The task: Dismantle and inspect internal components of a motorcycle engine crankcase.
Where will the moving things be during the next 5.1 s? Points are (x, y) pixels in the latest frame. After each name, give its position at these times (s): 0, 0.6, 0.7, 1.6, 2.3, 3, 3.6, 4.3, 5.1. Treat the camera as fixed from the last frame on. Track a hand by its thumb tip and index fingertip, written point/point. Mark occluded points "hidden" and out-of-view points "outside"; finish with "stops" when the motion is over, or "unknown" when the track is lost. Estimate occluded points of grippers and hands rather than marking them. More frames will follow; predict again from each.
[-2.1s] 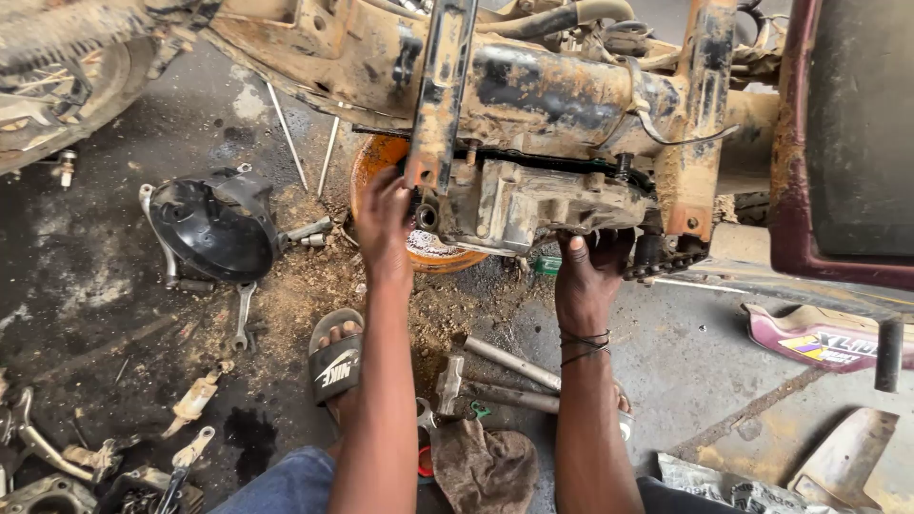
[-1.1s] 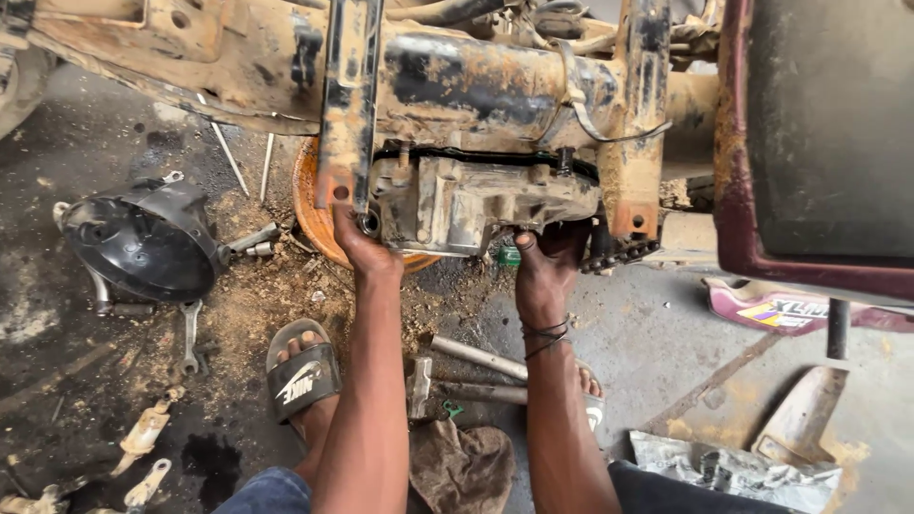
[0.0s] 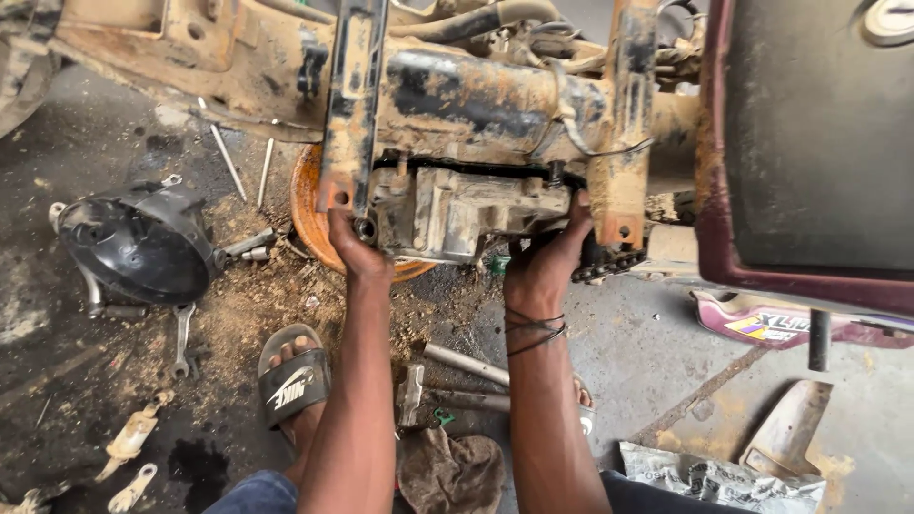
grey metal crankcase cover: (468, 213) (504, 184) (502, 181) (495, 167) (495, 189) (497, 190) (492, 183) (494, 178) (488, 188)
short metal sledge hammer: (431, 397) (431, 397) (431, 397) (603, 371) (549, 273) (556, 277) (546, 264) (551, 239) (526, 260)
left hand: (337, 202)/(358, 181) (380, 176)/(390, 154) (376, 171)/(394, 156) (362, 155)/(381, 145) (353, 177)/(379, 160) (343, 178)/(373, 164) (343, 159)/(370, 147) (353, 154)/(382, 145) (332, 171)/(377, 155)
right hand: (590, 208)/(570, 191) (487, 295)/(501, 281) (463, 336)/(473, 319) (593, 334)/(576, 340) (561, 249)/(533, 253) (567, 259)/(540, 248) (548, 245)/(523, 249) (567, 236)/(536, 237) (551, 244)/(510, 242)

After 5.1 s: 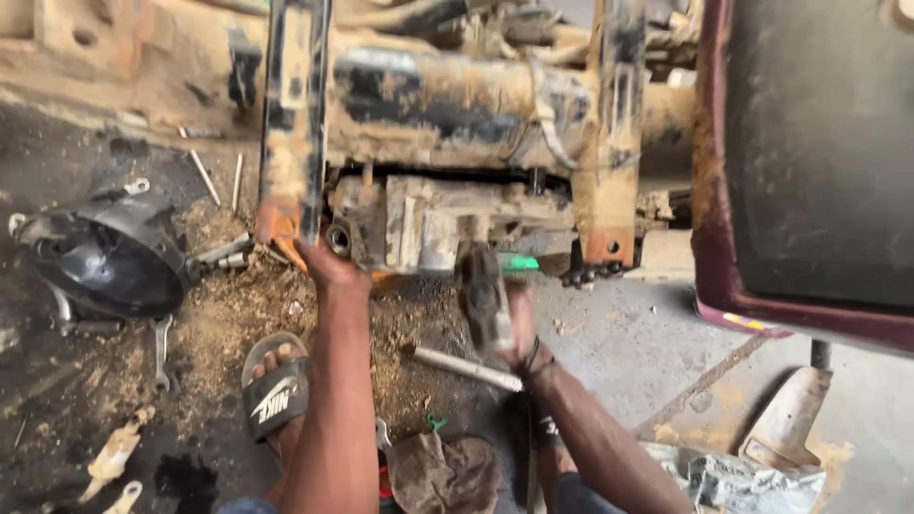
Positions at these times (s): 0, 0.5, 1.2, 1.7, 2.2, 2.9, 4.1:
short metal sledge hammer: (486, 300) (495, 316) (492, 332) (495, 319) (487, 303) (487, 321) (481, 308)
left hand: (277, 212)/(329, 187) (296, 204)/(332, 185) (300, 214)/(337, 201) (317, 223)/(285, 204) (487, 235)/(450, 170) (489, 251)/(461, 181) (482, 240)/(455, 176)
right hand: (520, 272)/(478, 271) (536, 287)/(489, 282) (517, 292)/(487, 290) (510, 292)/(481, 289) (475, 291)/(466, 289) (463, 297)/(463, 292) (474, 275)/(465, 275)

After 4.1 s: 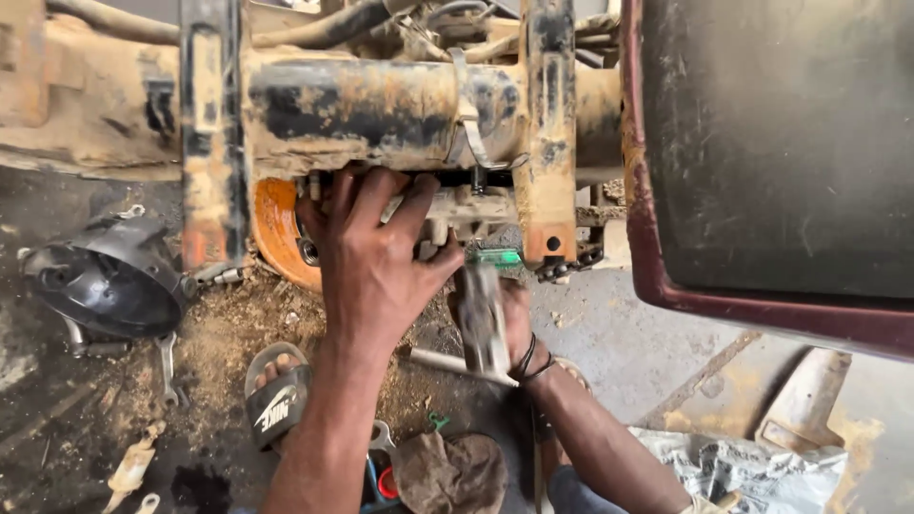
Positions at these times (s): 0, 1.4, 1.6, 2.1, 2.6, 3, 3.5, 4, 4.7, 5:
grey metal crankcase cover: (437, 217) (439, 177) (441, 183) (452, 213) (444, 210) (442, 214) (434, 224) (434, 236) (392, 251) (384, 254)
short metal sledge hammer: (481, 317) (468, 386) stops
left hand: (464, 252)/(428, 191) (318, 209)/(344, 202) (314, 207)/(351, 204) (318, 203)/(351, 186) (321, 206)/(356, 196) (326, 205)/(339, 197) (322, 206)/(333, 198) (325, 211)/(334, 201) (326, 218)/(334, 213) (335, 216)/(335, 210)
right hand: (472, 285)/(462, 285) (461, 348)/(488, 313) (472, 254)/(478, 243) (543, 218)/(527, 192) (536, 219)/(531, 193) (526, 220)/(525, 198) (566, 234)/(558, 196) (580, 223)/(563, 179) (570, 219)/(543, 168) (557, 220)/(531, 167)

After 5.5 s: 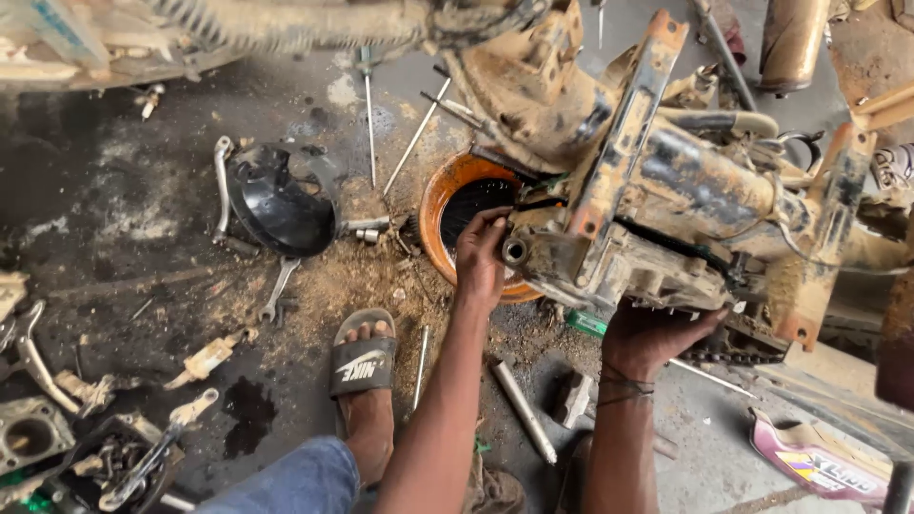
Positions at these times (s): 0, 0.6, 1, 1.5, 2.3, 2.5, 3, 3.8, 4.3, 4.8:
grey metal crankcase cover: (620, 267) (667, 236) stops
brown dirty rag: (494, 493) (494, 493) (489, 480) (521, 414) (522, 443) stops
blue T-handle socket wrench: (420, 377) (420, 377) (420, 377) hidden hidden hidden (459, 374) (489, 328) (492, 330) (516, 322)
left hand: (501, 222)/(508, 218) (510, 204)/(511, 200) (507, 200)/(506, 201) (461, 243)/(451, 241) (461, 239)/(443, 222) (461, 226)/(448, 210) (496, 235)/(479, 219) (533, 268)/(535, 262) (526, 257)/(526, 258) (533, 252)/(530, 254)
right hand: (728, 309)/(706, 260) (521, 340)/(525, 343) (456, 474)/(456, 439) (492, 384)/(510, 364) (446, 370)/(461, 344) (458, 373)/(472, 349) (473, 373)/(487, 351) (502, 338)/(492, 327) (488, 333)/(476, 329) (489, 333)/(479, 323)

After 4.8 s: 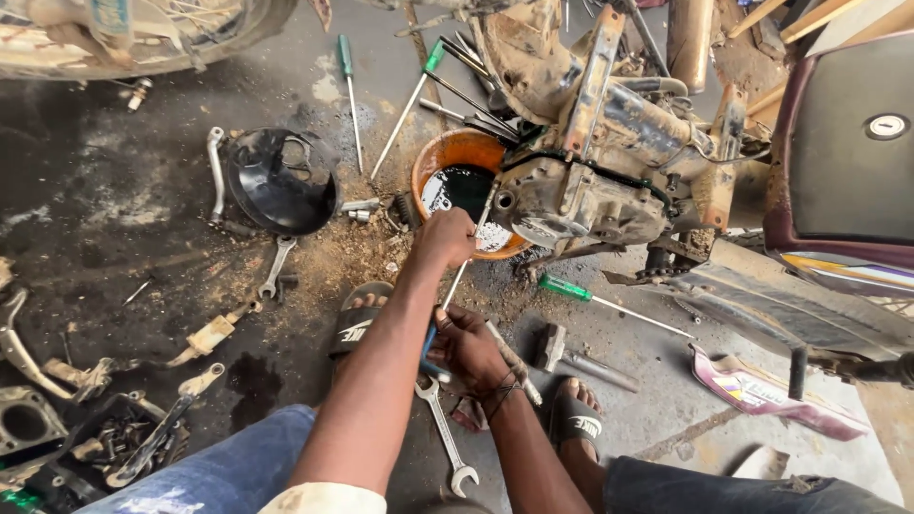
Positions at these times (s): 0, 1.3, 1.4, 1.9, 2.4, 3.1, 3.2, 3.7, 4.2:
blue T-handle socket wrench: (456, 284) (452, 293) (452, 292) (446, 293) (446, 294) (450, 301) (452, 298) (423, 375) (448, 411)
left hand: (469, 245)/(467, 248) (470, 237)/(469, 231) (471, 233)/(470, 224) (468, 214)/(470, 203) (468, 204)/(468, 197) (467, 202)/(467, 199) (468, 201)/(468, 201) (469, 208)/(469, 210) (529, 253)/(522, 244)
right hand: (436, 320)/(426, 312) (433, 326)/(424, 317) (435, 330)/(425, 318) (428, 337)/(421, 325) (424, 348)/(418, 331) (421, 355)/(425, 345) (422, 354)/(425, 344) (413, 417)/(419, 413) (580, 245)/(542, 241)

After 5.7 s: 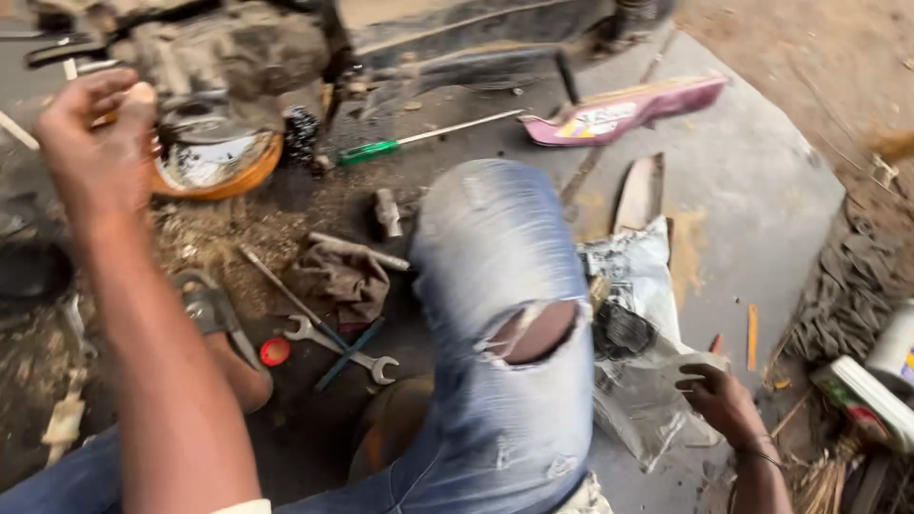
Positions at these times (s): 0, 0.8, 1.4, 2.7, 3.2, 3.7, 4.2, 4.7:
grey metal crankcase cover: (228, 69) (228, 69) (234, 98) (231, 121) (234, 132) (241, 177) (233, 191) (259, 205)
left hand: (125, 97)/(109, 83) (110, 108)/(93, 130) (131, 131)/(137, 139) (128, 151)/(144, 142) (125, 156)/(144, 145) (138, 192)/(159, 172) (120, 202)/(132, 178) (133, 213)/(153, 197)
right hand: (679, 375)/(675, 360) (443, 124)/(445, 108) (305, 61)/(295, 82) (300, 63)/(304, 82) (312, 84)/(314, 104) (332, 132)/(306, 132) (312, 137)/(280, 139) (320, 154)/(294, 155)

